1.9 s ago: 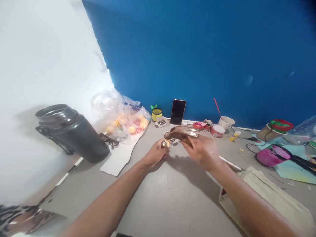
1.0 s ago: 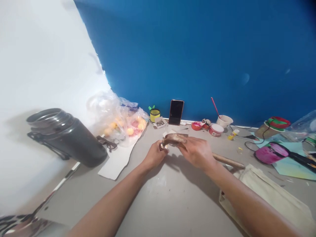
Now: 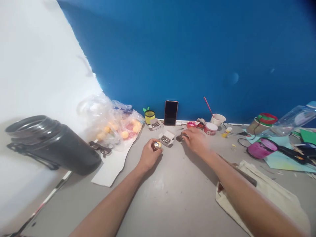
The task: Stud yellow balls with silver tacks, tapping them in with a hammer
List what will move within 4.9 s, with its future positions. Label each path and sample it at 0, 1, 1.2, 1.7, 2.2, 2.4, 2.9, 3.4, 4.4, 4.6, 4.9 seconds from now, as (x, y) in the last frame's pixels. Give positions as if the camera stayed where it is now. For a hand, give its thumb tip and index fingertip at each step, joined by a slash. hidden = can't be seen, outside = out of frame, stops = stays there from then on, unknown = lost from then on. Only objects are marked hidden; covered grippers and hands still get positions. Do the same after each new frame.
right hand: (183, 136)/(183, 136) (164, 142)/(163, 142) (165, 141)/(163, 142) (166, 142)/(164, 143) (167, 140)/(164, 141) (167, 141)/(164, 142) (166, 142)/(164, 143) (165, 141)/(164, 142) (164, 139)/(164, 141) (160, 139)/(162, 139) (159, 137)/(161, 138)

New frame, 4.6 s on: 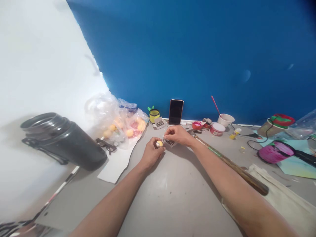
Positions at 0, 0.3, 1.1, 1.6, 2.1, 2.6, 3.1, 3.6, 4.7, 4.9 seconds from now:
silver tack: (164, 138) (164, 138) (165, 137) (164, 138) (162, 141) (162, 143) (162, 145) stops
left hand: (165, 149)/(162, 143) (164, 149)/(162, 141) (165, 147)/(163, 138) (165, 147)/(164, 139) (163, 148)/(163, 141) (164, 149)/(165, 143) (165, 149)/(162, 147) (163, 152)/(162, 148) stops
right hand: (164, 138)/(166, 138) (163, 137)/(165, 137) (165, 137)/(165, 137) (165, 139)/(165, 138) (163, 143)/(163, 142) (164, 144)/(164, 143) (164, 147)/(163, 146) (164, 148)/(163, 148) stops

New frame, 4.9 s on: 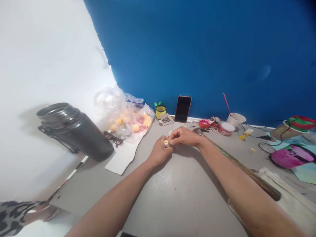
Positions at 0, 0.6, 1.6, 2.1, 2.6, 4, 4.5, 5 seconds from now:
wooden-handled claw hammer: (233, 159) (233, 159) (233, 159) (233, 159) (233, 159) (213, 150) (214, 146) (213, 149)
left hand: (170, 150)/(168, 145) (170, 151)/(169, 147) (169, 151)/(170, 147) (170, 150)/(169, 146) (169, 147)/(168, 142) (174, 150)/(174, 146) (174, 151)/(177, 146) (173, 152)/(177, 145)
right hand: (171, 144)/(171, 145) (173, 146)/(171, 147) (171, 145)/(170, 146) (170, 143)/(168, 144) (174, 130)/(172, 131) (195, 144)/(195, 139) (196, 143)/(195, 141) (194, 144)/(195, 141)

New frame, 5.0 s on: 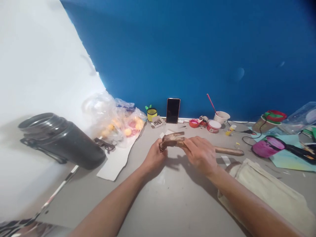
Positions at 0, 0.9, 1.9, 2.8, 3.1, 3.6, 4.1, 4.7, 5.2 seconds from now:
wooden-handled claw hammer: (198, 146) (216, 144) (217, 148) stops
yellow ball studded with tacks: (162, 147) (164, 143) (151, 135) (152, 137) (153, 138) (152, 139) (155, 139) (153, 138) (157, 137)
left hand: (165, 152)/(168, 145) (169, 149)/(168, 140) (154, 139)/(154, 133) (155, 142)/(156, 135) (157, 144)/(157, 135) (158, 141)/(156, 138) (164, 137)/(164, 138) (161, 135)/(160, 138) (163, 141)/(161, 135)
right hand: (183, 143)/(184, 141) (198, 134)/(198, 129) (186, 135)/(184, 137) (166, 138)/(166, 141) (166, 138)/(167, 141) (169, 134)/(169, 136) (165, 137)/(167, 139) (161, 140)/(159, 138) (164, 133)/(164, 133)

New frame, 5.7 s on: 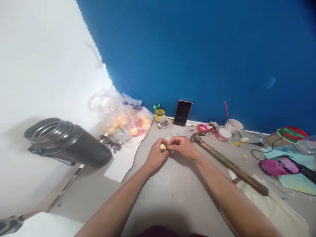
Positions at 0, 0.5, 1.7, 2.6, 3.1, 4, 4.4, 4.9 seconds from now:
wooden-handled claw hammer: (226, 161) (226, 161) (226, 161) (226, 161) (226, 161) (225, 159) (225, 161) (202, 155)
left hand: (167, 152)/(168, 147) (167, 153)/(167, 151) (168, 153)/(167, 152) (169, 155)/(167, 156) (165, 154)/(165, 155) (174, 156)/(169, 150) (173, 156)/(172, 149) (172, 156)/(174, 153)
right hand: (167, 148)/(168, 147) (167, 151)/(168, 151) (169, 150)/(169, 148) (168, 154)/(169, 154) (167, 151)/(166, 153) (198, 144)/(202, 143) (201, 145)/(206, 146) (187, 151)/(187, 151)

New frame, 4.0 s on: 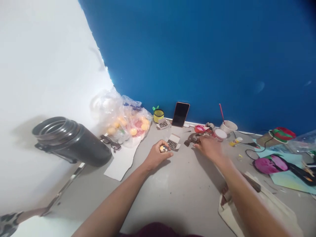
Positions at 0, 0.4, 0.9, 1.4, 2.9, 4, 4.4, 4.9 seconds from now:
wooden-handled claw hammer: (221, 158) (222, 160) (199, 153) (210, 147) (224, 165) stops
yellow ball studded with tacks: (163, 149) (165, 148) (163, 150) (166, 148) (158, 141) (159, 141) (160, 140) (165, 143)
left hand: (173, 154)/(168, 149) (172, 154)/(171, 148) (170, 154)/(172, 151) (169, 157)/(173, 151) (163, 145)/(161, 139) (164, 146)/(162, 140) (164, 142)/(164, 138) (169, 146)/(166, 140)
right hand: (196, 144)/(199, 143) (199, 145)/(203, 146) (185, 149)/(185, 150) (191, 143)/(191, 144) (174, 143)/(172, 145) (175, 143)/(173, 143) (176, 142)/(173, 142) (173, 139)/(173, 139)

